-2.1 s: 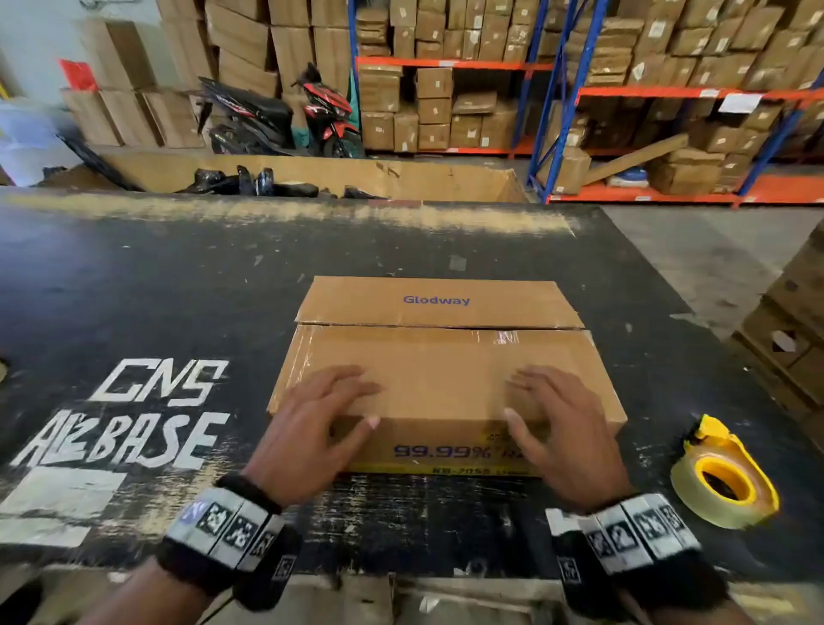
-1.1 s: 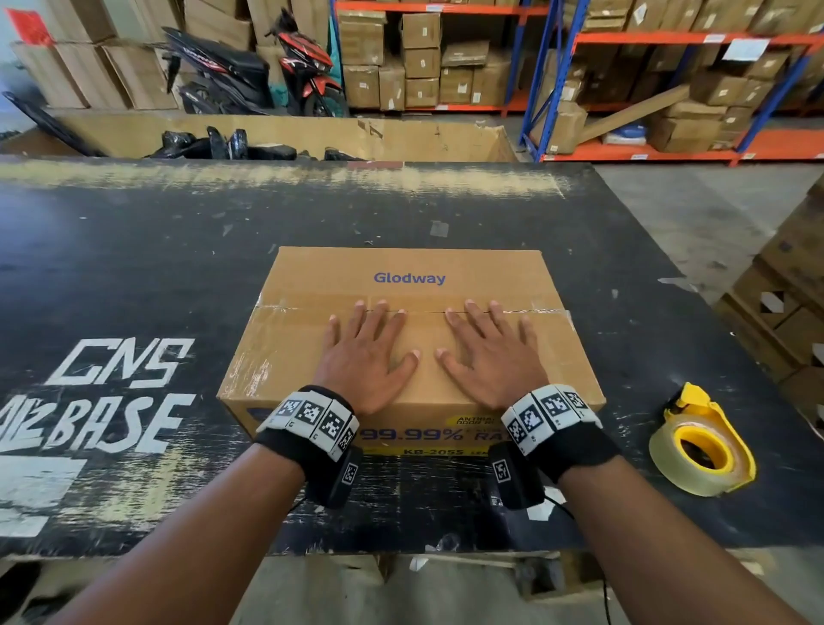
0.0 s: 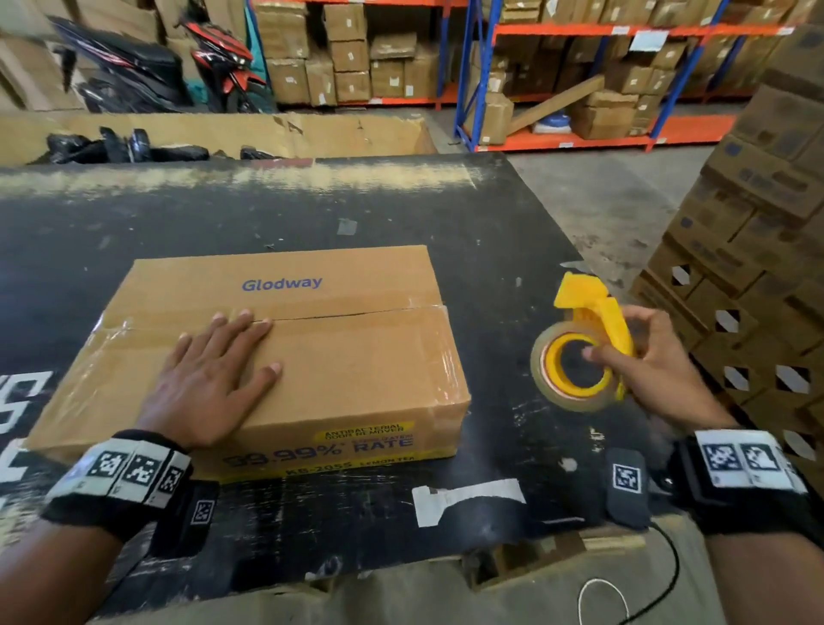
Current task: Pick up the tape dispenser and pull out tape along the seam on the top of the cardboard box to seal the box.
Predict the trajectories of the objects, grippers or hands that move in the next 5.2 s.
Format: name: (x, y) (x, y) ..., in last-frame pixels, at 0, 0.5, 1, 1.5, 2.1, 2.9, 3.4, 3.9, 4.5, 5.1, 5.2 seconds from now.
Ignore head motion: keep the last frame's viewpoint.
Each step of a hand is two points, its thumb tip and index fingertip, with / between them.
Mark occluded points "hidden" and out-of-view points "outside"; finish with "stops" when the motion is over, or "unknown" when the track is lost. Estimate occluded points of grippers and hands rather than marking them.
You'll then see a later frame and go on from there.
yellow tape dispenser: (583, 348) (246, 276) (110, 278) (24, 275) outside (37, 285) (224, 265) (345, 257) (410, 261) (543, 322) (542, 322)
left hand: (273, 363)/(263, 318) (269, 369)/(260, 317) (102, 381)/(116, 326) (30, 280)/(62, 272) (48, 295)/(62, 278) (101, 344)/(105, 294) (113, 350)/(119, 300) (163, 344)/(161, 295) (334, 350)/(305, 294) (342, 342)/(311, 294) (343, 341)/(312, 293)
right hand: (583, 349)/(609, 319) (268, 289)/(285, 254) (180, 295)/(184, 254) (107, 297)/(112, 259) (82, 302)/(90, 249) (108, 303)/(126, 257) (290, 287)/(262, 242) (368, 285)/(324, 245) (400, 285)/(353, 258) (524, 339)/(494, 326) (530, 337)/(516, 329)

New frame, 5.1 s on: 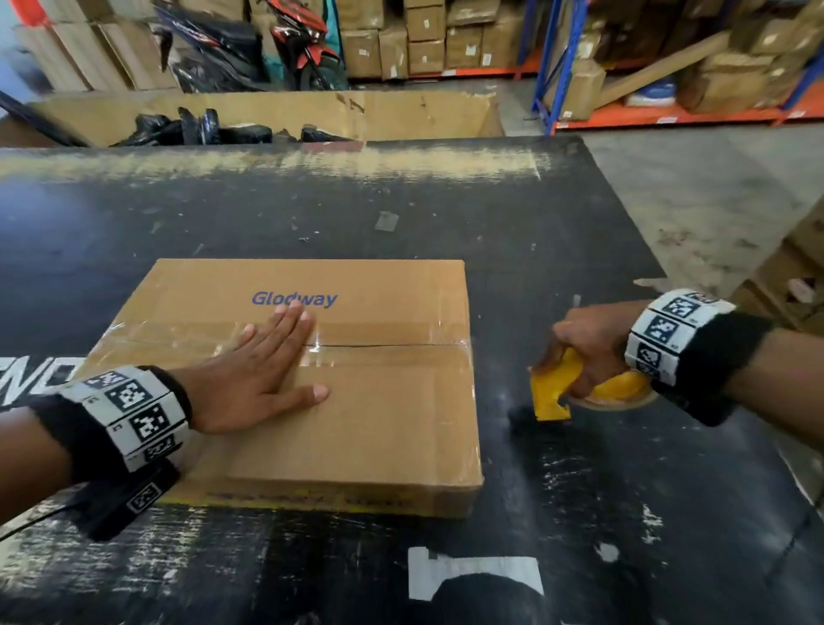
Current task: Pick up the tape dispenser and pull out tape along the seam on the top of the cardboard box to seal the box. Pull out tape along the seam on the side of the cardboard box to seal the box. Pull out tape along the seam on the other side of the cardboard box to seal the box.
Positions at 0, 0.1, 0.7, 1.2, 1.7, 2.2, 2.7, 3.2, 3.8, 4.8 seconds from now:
yellow tape dispenser: (590, 383) (589, 381) (631, 372) (520, 391) (409, 401) (436, 335) (432, 339) (424, 351) outside outside
left hand: (324, 391)/(311, 316) (325, 390)/(312, 315) (518, 341)/(520, 344) (507, 274)/(540, 248) (450, 220)/(470, 210) (445, 240)/(468, 240) (449, 249)/(459, 243) (449, 287)/(464, 254) (453, 287)/(467, 246) (487, 611)/(536, 590)
right hand: (564, 395)/(529, 367) (573, 392)/(557, 375) (615, 383)/(636, 293) (481, 410)/(585, 296) (361, 408)/(473, 288) (398, 338)/(483, 259) (397, 341)/(479, 269) (394, 349)/(458, 285) outside/(471, 570) outside

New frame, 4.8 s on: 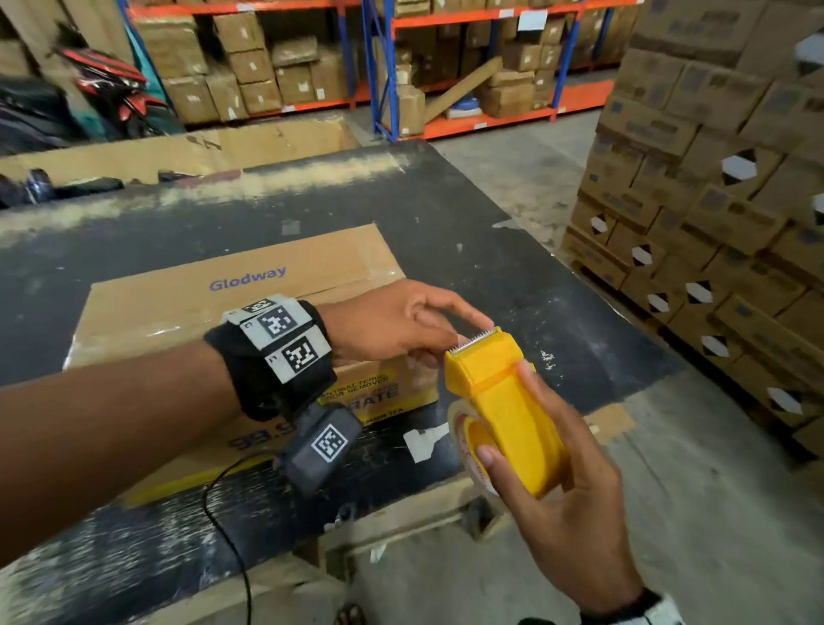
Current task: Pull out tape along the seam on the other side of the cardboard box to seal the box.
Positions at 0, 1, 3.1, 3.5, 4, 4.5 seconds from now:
yellow tape dispenser: (505, 416) (28, 439) outside (73, 586) (108, 535) (458, 356)
left hand: (464, 340)/(485, 332) (53, 225)/(81, 202) (97, 303)/(129, 284) (49, 384)/(104, 346) (77, 453)/(118, 405) (412, 356)/(427, 313)
right hand: (485, 458)/(530, 371) outside/(35, 343) outside/(16, 456) (44, 575)/(111, 504) (102, 558)/(117, 464) (462, 353)/(487, 303)

